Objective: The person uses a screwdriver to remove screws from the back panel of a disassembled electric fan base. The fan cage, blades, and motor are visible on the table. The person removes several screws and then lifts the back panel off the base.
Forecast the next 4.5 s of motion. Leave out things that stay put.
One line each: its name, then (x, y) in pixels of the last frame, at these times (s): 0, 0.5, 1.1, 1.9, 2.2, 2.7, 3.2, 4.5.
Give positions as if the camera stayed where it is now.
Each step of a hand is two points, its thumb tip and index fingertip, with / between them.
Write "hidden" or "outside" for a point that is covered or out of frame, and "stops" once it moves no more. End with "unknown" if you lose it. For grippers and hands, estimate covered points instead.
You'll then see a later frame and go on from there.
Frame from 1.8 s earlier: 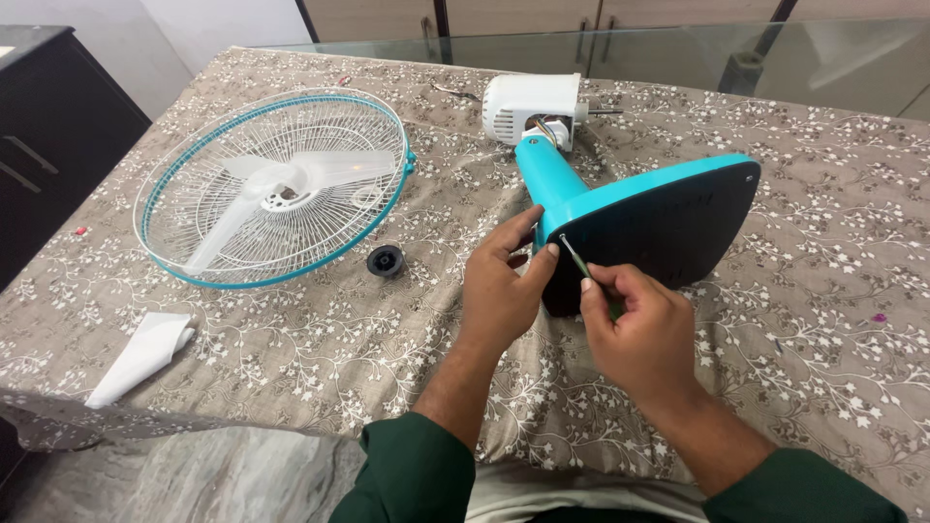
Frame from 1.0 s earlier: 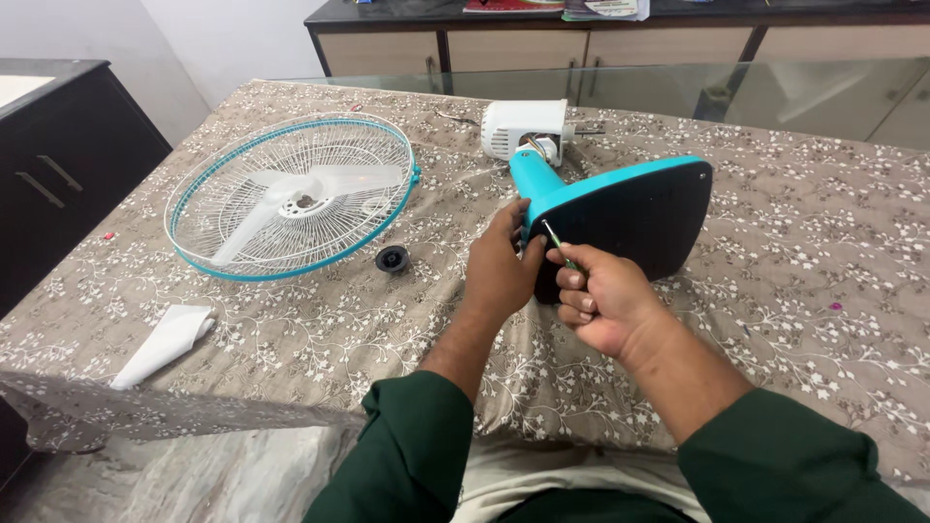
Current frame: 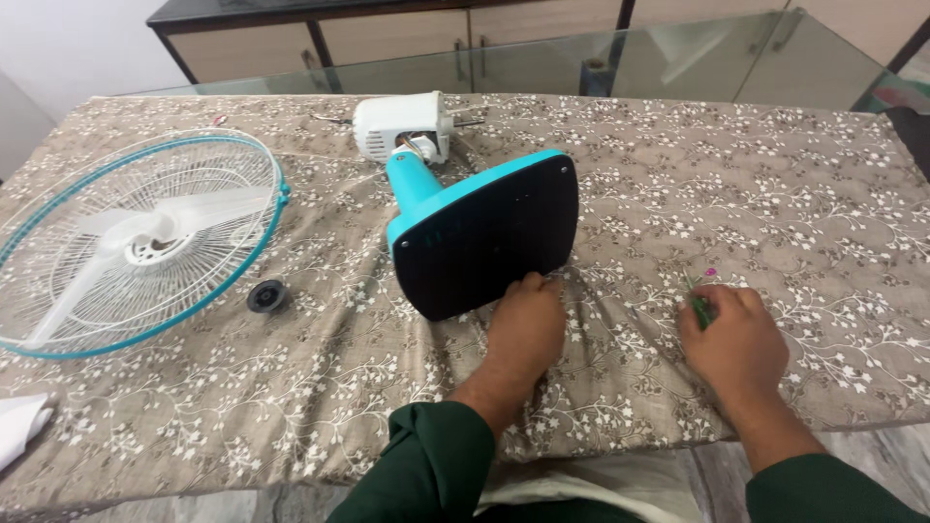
left hand: (550, 309)/(555, 295) (561, 302)/(566, 291) (561, 299)/(558, 294) (356, 336)/(349, 328) (357, 334)/(349, 311) (420, 323)/(411, 274) (422, 324)/(411, 273) (434, 333)/(414, 285)
right hand: (685, 309)/(700, 296) (684, 309)/(701, 293) (619, 288)/(619, 277) (553, 306)/(559, 298) (444, 333)/(447, 327) (444, 333)/(446, 322) (442, 324)/(453, 319) (679, 300)/(692, 290)

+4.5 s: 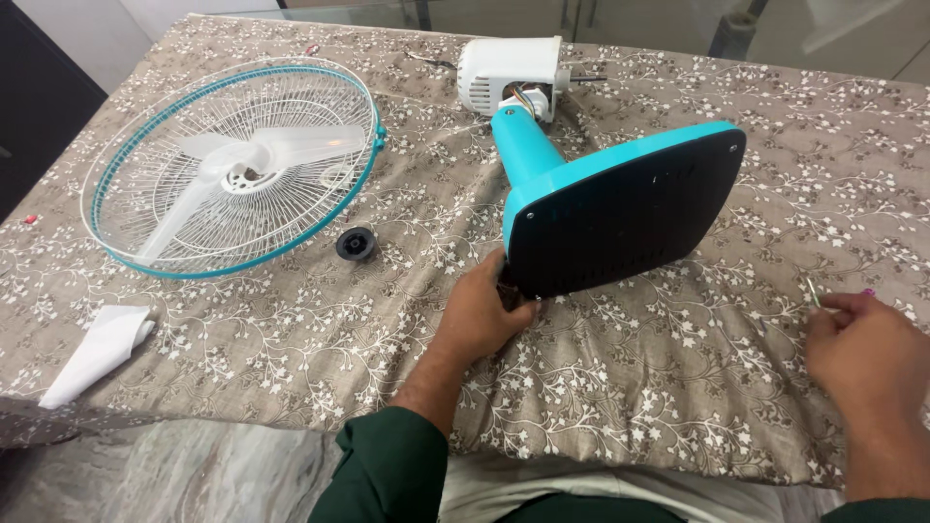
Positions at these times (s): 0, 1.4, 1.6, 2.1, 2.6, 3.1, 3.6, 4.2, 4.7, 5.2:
green screwdriver: (822, 309) (567, 331) (566, 331) (568, 332) (570, 332) (560, 324) (580, 348) (581, 348) (562, 322) (576, 345)
right hand: (810, 314)/(827, 305) (571, 336)/(566, 326) (571, 336)/(567, 328) (559, 337)/(567, 330) (557, 339)/(572, 328) (564, 325)/(558, 339) (567, 325)/(561, 340) (567, 323)/(563, 335) (556, 328)/(563, 327) (567, 318)/(557, 324)

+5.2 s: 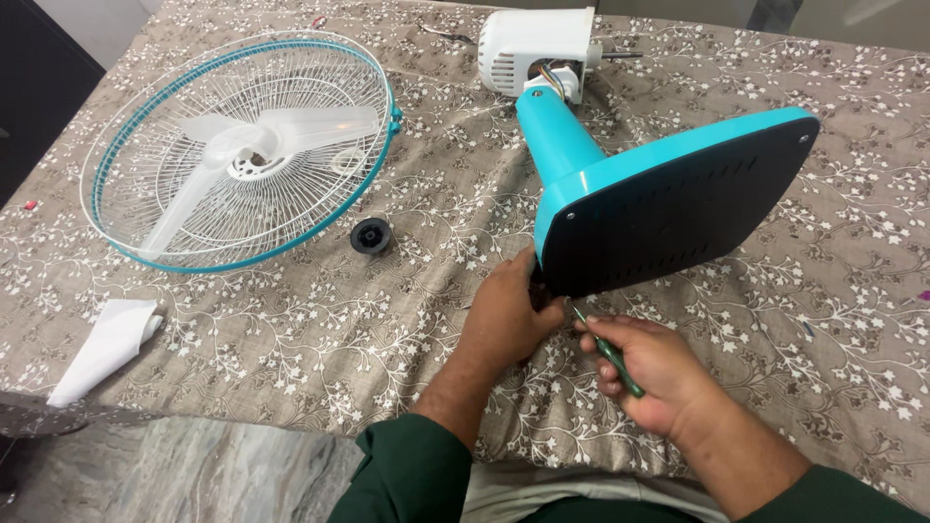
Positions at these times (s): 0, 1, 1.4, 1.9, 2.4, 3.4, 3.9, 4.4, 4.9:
green screwdriver: (607, 350) (604, 334) (594, 321) (593, 320) (601, 330) (610, 327) (611, 328) (595, 323) (610, 340)
right hand: (597, 320)/(585, 325) (601, 346)/(602, 320) (605, 349)/(604, 323) (606, 348)/(601, 324) (609, 324)/(596, 333) (616, 346)/(611, 329) (617, 347)/(612, 329) (601, 343)/(606, 329) (618, 326)/(595, 336)

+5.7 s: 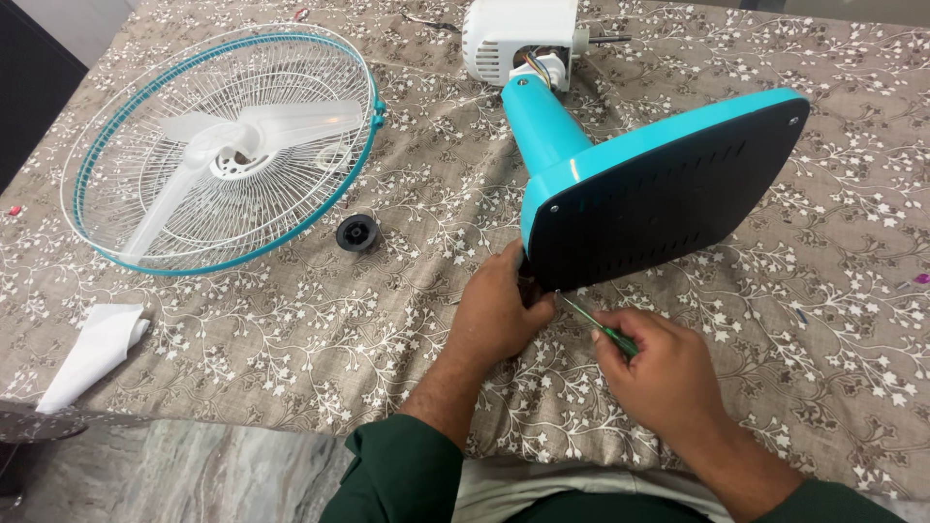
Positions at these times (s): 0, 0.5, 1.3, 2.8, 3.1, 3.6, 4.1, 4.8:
green screwdriver: (606, 330) (590, 322) (596, 324) (585, 315) (601, 340) (610, 328) (606, 329) (583, 317)
right hand: (598, 335)/(602, 318) (588, 331)/(593, 316) (600, 333)/(588, 318) (598, 316)/(587, 326) (606, 318)/(583, 332) (606, 336)/(606, 315) (597, 334)/(601, 317) (588, 316)/(587, 324)

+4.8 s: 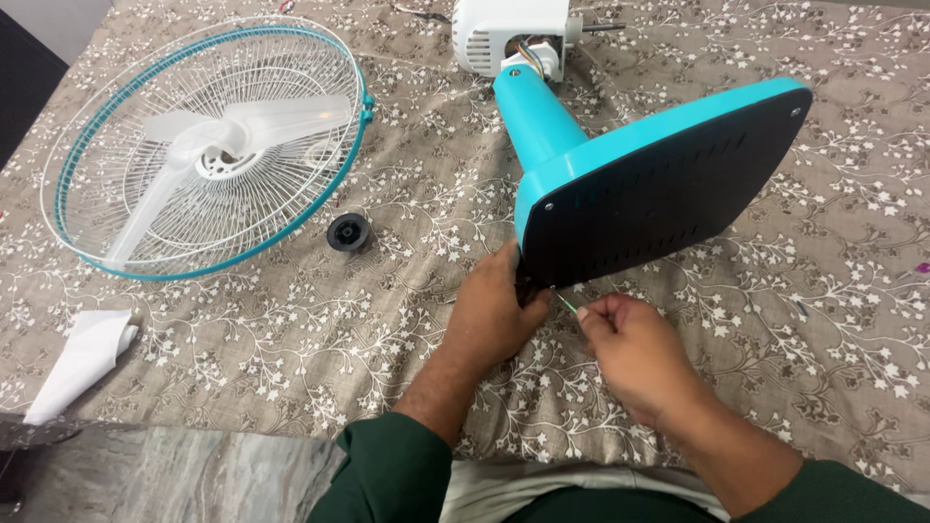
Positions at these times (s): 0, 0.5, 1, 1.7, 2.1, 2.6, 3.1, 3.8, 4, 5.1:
green screwdriver: (577, 312) (586, 332) (606, 322) (597, 324) (580, 312) (583, 326) (541, 340) (485, 302) (488, 300) (509, 314)
left hand: (546, 296)/(528, 250) (545, 299)/(527, 253) (546, 295)/(531, 249) (544, 297)/(530, 248) (546, 298)/(527, 251) (546, 297)/(529, 247) (509, 294)/(476, 215) (444, 298)/(439, 292) (444, 294)/(435, 290) (547, 301)/(476, 249)
right hand: (582, 312)/(582, 320) (596, 314)/(569, 326) (596, 330)/(598, 311) (585, 328)/(587, 311) (585, 321)/(587, 312) (574, 315)/(565, 316) (539, 340)/(534, 342) (488, 327)/(484, 308) (492, 333)/(489, 313) (686, 302)/(695, 293)

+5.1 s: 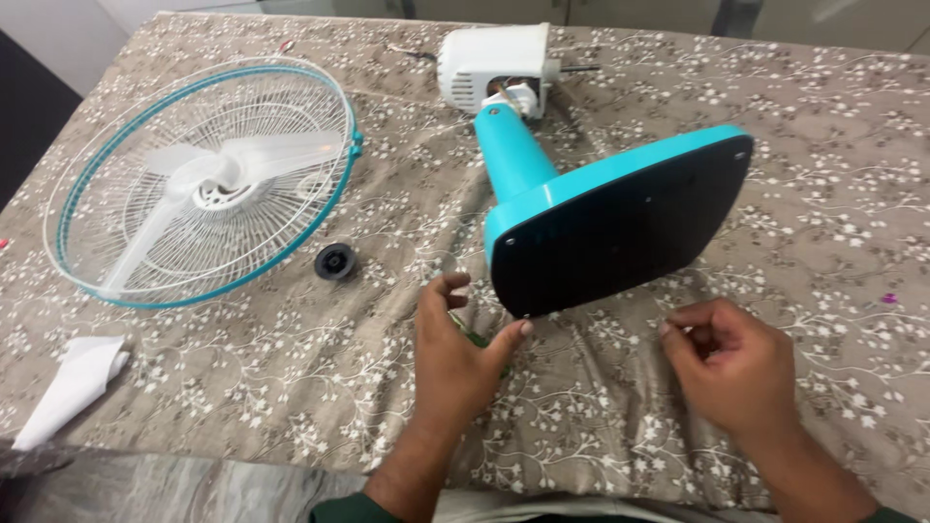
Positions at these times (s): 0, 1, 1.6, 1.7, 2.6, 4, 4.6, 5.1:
green screwdriver: (472, 337) (472, 337) (472, 337) (472, 337) (472, 337) (623, 387) (719, 327) (709, 321)
turquoise fan stand with motor: (570, 196) (544, 183) (547, 184) (548, 185) (549, 184) (554, 181) (554, 181) (546, 181)
small silver screw: hidden (670, 290) (656, 277) (657, 277) (652, 276) (656, 274) stops
left hand: (529, 330)/(460, 279) (481, 289)/(464, 264) (485, 289)/(465, 259) (486, 290)/(466, 260) (485, 291)/(465, 266) (604, 380)/(599, 361) (532, 284)/(454, 261) (520, 295)/(470, 235)
right hand: (666, 329)/(675, 320) (672, 306)/(678, 291) (667, 292)/(666, 280) (669, 290)/(668, 279) (655, 286)/(656, 271) (633, 399)/(627, 341) (699, 340)/(702, 309) (691, 332)/(699, 310)

